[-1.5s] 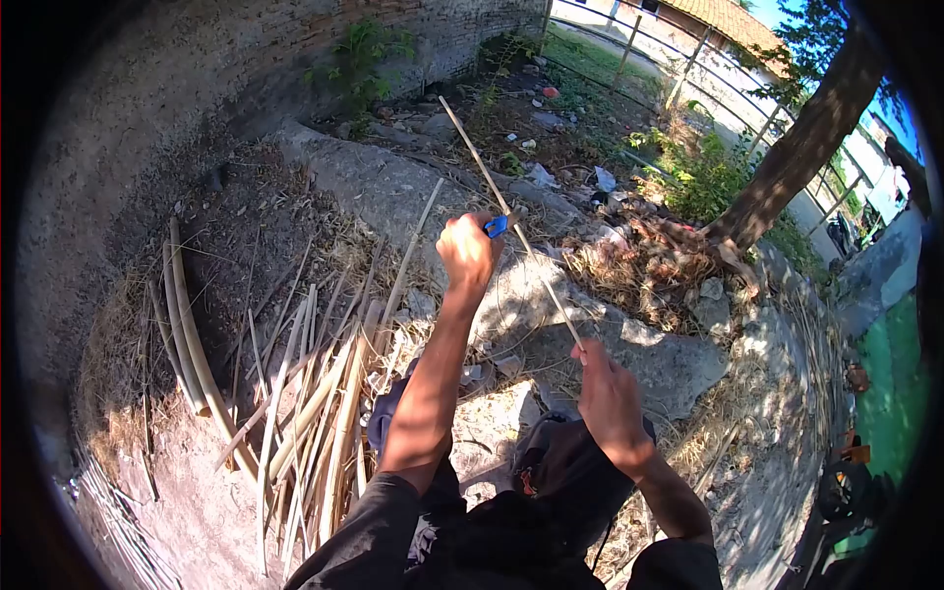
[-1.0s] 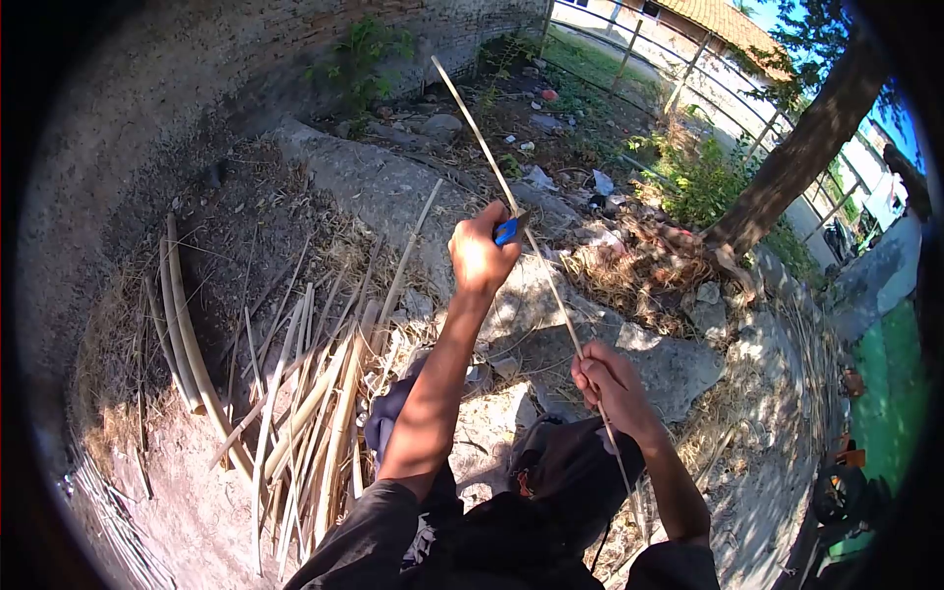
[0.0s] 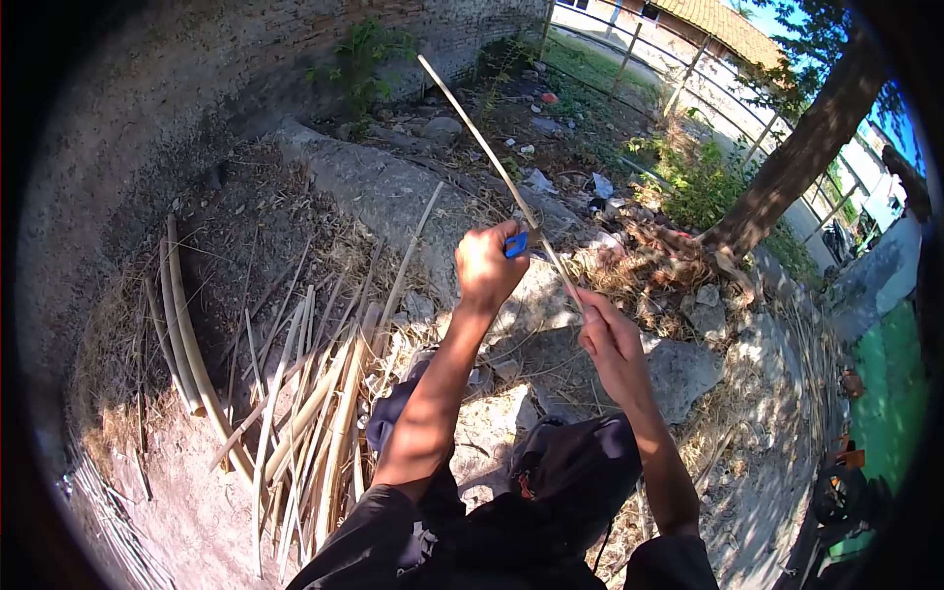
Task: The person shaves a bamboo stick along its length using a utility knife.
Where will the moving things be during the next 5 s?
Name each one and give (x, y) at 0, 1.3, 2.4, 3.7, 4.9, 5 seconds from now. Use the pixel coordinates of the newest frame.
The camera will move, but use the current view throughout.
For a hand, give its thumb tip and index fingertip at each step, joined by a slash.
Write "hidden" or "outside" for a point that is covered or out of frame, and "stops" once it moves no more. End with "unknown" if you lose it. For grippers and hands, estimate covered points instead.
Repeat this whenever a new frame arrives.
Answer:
blue utility knife: (516, 245) (522, 242) (504, 232) (459, 217) (493, 230) (506, 234)
thin bamboo stick: (547, 248) (558, 271) (541, 255) (535, 276) (547, 257) (554, 250)
left hand: (520, 237)/(513, 241) (524, 224)/(516, 237) (502, 241)/(499, 225) (464, 228)/(457, 227) (520, 209)/(533, 227) (516, 217)/(515, 226)
right hand: (587, 313)/(571, 302) (580, 324)/(565, 314) (567, 320)/(560, 293) (572, 365)/(567, 328) (564, 292)/(541, 297) (572, 285)/(552, 287)

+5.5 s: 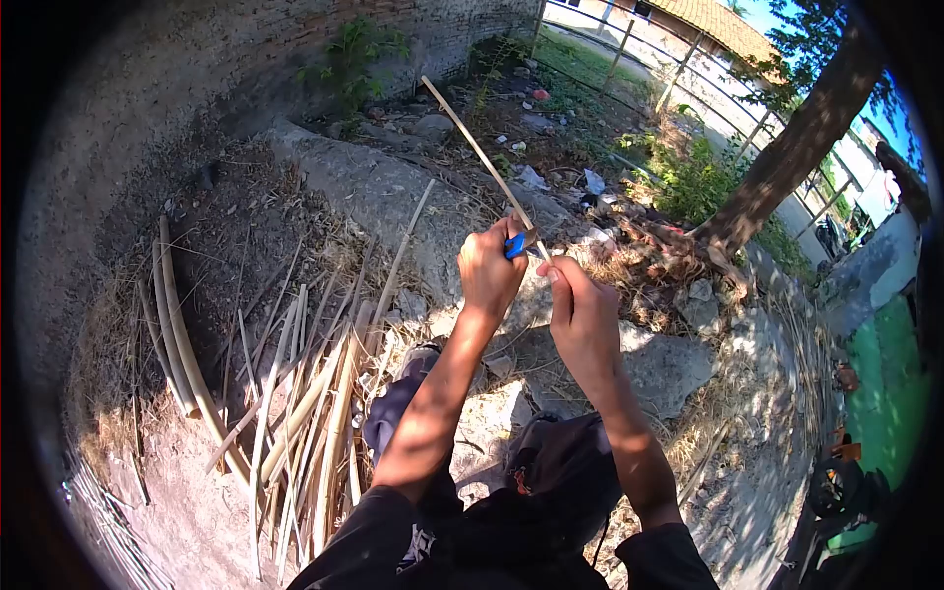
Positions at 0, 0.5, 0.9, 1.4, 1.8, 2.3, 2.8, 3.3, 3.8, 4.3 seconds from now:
blue utility knife: (516, 245) (517, 248) (474, 221) (508, 235) (516, 246) (525, 254) (524, 250) (535, 254) (473, 223) (544, 263)
thin bamboo stick: (537, 243) (544, 249) (534, 253) (552, 242) (551, 238) (540, 232) (541, 232) (554, 235) (584, 266) (557, 243)
left hand: (518, 219)/(520, 229) (511, 212)/(510, 227) (481, 211)/(478, 224) (526, 239)/(521, 230) (535, 243)/(522, 250) (532, 250)/(525, 248) (526, 234)/(512, 256) (536, 238)/(518, 252) (484, 226)/(472, 245) (552, 256)/(537, 273)
right hand: (552, 272)/(546, 276) (560, 282)/(554, 279) (558, 298)/(554, 281) (572, 280)/(570, 261) (570, 274)/(568, 253) (565, 271)/(562, 249) (567, 275)/(564, 256) (580, 285)/(577, 263) (606, 320)/(605, 297) (583, 280)/(578, 266)

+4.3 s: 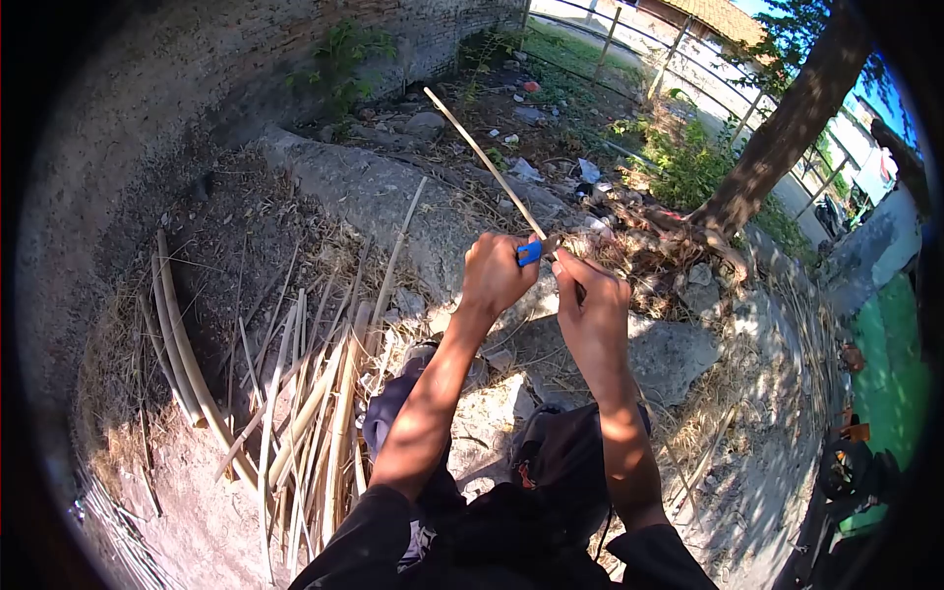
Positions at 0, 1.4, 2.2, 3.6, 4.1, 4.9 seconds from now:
left hand: (538, 246)/(524, 263) (522, 250)/(518, 244) (525, 242)/(514, 250) (539, 250)/(519, 265) (535, 248)/(524, 260) (533, 240)/(520, 256)
right hand: (567, 268)/(561, 254) (559, 274)/(551, 267) (569, 299)/(562, 275) (580, 295)/(569, 278) (579, 278)/(572, 257) (576, 289)/(569, 264)

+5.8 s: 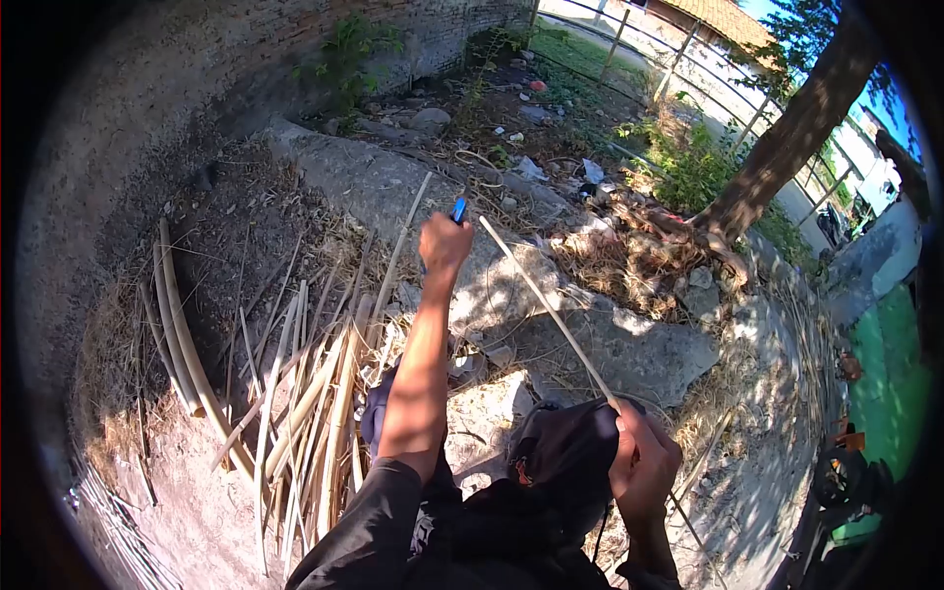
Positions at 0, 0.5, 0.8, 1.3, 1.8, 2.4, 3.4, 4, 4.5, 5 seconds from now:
blue utility knife: (459, 211) (466, 214) (510, 240) (526, 252) (530, 254) (446, 198) (535, 255) (507, 229) (439, 200) (466, 243)
thin bamboo stick: (577, 350) (622, 290) (564, 247) (551, 248) (548, 234) (518, 310) (554, 235) (550, 261) (565, 359) (582, 286)
left hand: (464, 222)/(451, 229) (483, 214)/(467, 237) (538, 228)/(509, 249) (549, 241)/(524, 261) (555, 237)/(526, 264) (458, 199)/(444, 218) (546, 260)/(537, 265) (509, 228)/(496, 239) (449, 207)/(438, 220) (478, 196)/(463, 230)
right hand: (628, 426)/(623, 403) (650, 366)/(647, 349) (599, 302)/(590, 289) (575, 284)/(574, 275) (570, 275)/(564, 270) (565, 365)/(557, 362) (578, 273)/(566, 272) (576, 305)/(570, 301) (612, 434)/(606, 429) (612, 342)/(605, 339)

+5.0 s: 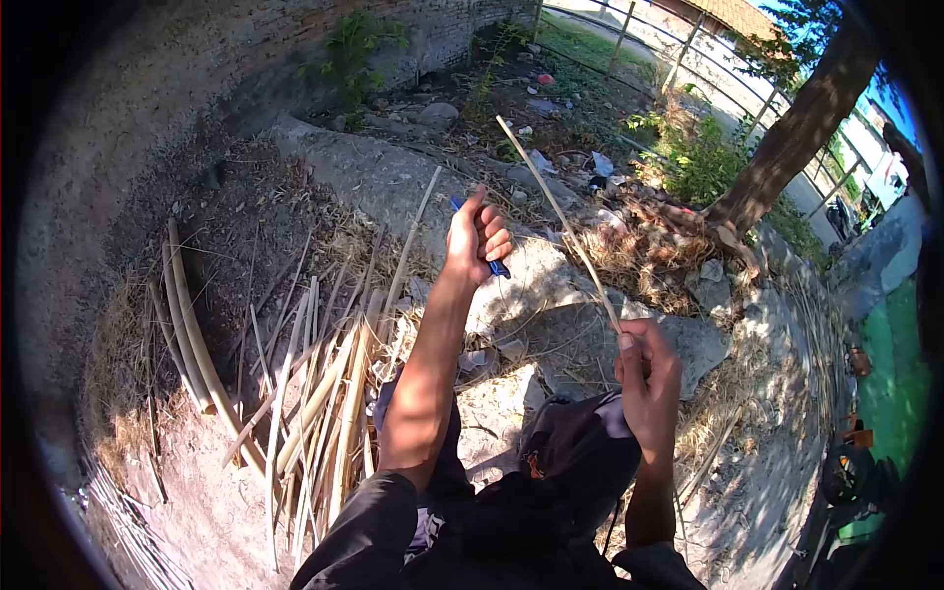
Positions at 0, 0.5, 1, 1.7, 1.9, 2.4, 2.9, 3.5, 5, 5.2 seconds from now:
blue utility knife: (478, 236) (535, 245) (545, 248) (474, 201) (435, 193) (526, 235) (542, 247) (547, 251) (553, 260) (561, 261)
thin bamboo stick: (596, 279) (578, 243) (568, 232) (549, 289) (543, 355) (598, 262) (568, 230) (571, 233) (583, 263) (579, 243)
left hand: (489, 189)/(475, 223) (557, 231)/(533, 250) (562, 239)/(540, 256) (485, 211)/(469, 217) (448, 203)/(437, 216) (551, 231)/(527, 247) (554, 255)/(540, 257) (549, 255)/(543, 242) (576, 253)/(553, 266) (578, 254)/(563, 266)
right hand: (626, 335)/(619, 332) (605, 287)/(604, 282) (590, 269)/(591, 266) (585, 349)/(585, 339) (596, 412)/(597, 404) (630, 315)/(628, 304) (589, 266)/(592, 256) (595, 274)/(595, 266) (616, 303)/(612, 291) (605, 284)/(605, 276)

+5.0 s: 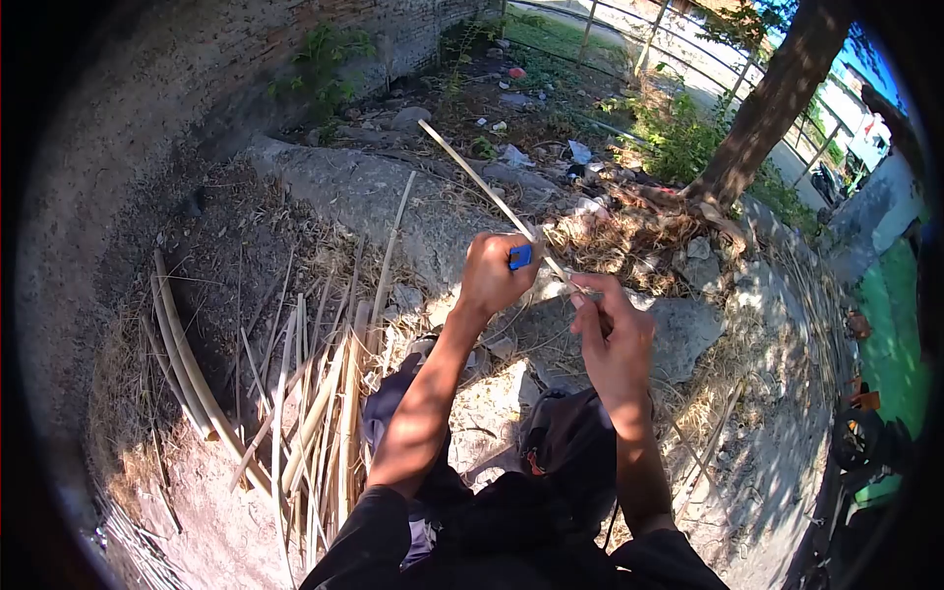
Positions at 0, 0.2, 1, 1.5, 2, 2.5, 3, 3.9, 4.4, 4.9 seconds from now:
blue utility knife: (519, 257) (528, 257) (523, 255) (531, 256) (418, 200) (498, 246) (507, 248) (423, 208) (496, 241) (495, 242)
thin bamboo stick: (547, 258) (541, 237) (532, 237) (547, 252) (534, 346) (560, 252) (521, 235) (574, 318) (511, 218) (503, 221)
left hand: (542, 248)/(520, 263) (545, 248)/(530, 262) (523, 257)/(517, 261) (533, 261)/(532, 258) (430, 214)/(422, 225) (509, 241)/(489, 255) (512, 251)/(516, 238) (438, 215)/(432, 228) (514, 249)/(495, 256) (504, 244)/(496, 253)
right hand: (585, 296)/(580, 284) (572, 277)/(571, 269) (561, 275)/(559, 274) (575, 297)/(573, 292) (591, 407)/(588, 401) (595, 300)/(595, 295) (551, 267)/(550, 268) (612, 380)/(608, 376) (541, 247)/(537, 249) (531, 247)/(530, 248)

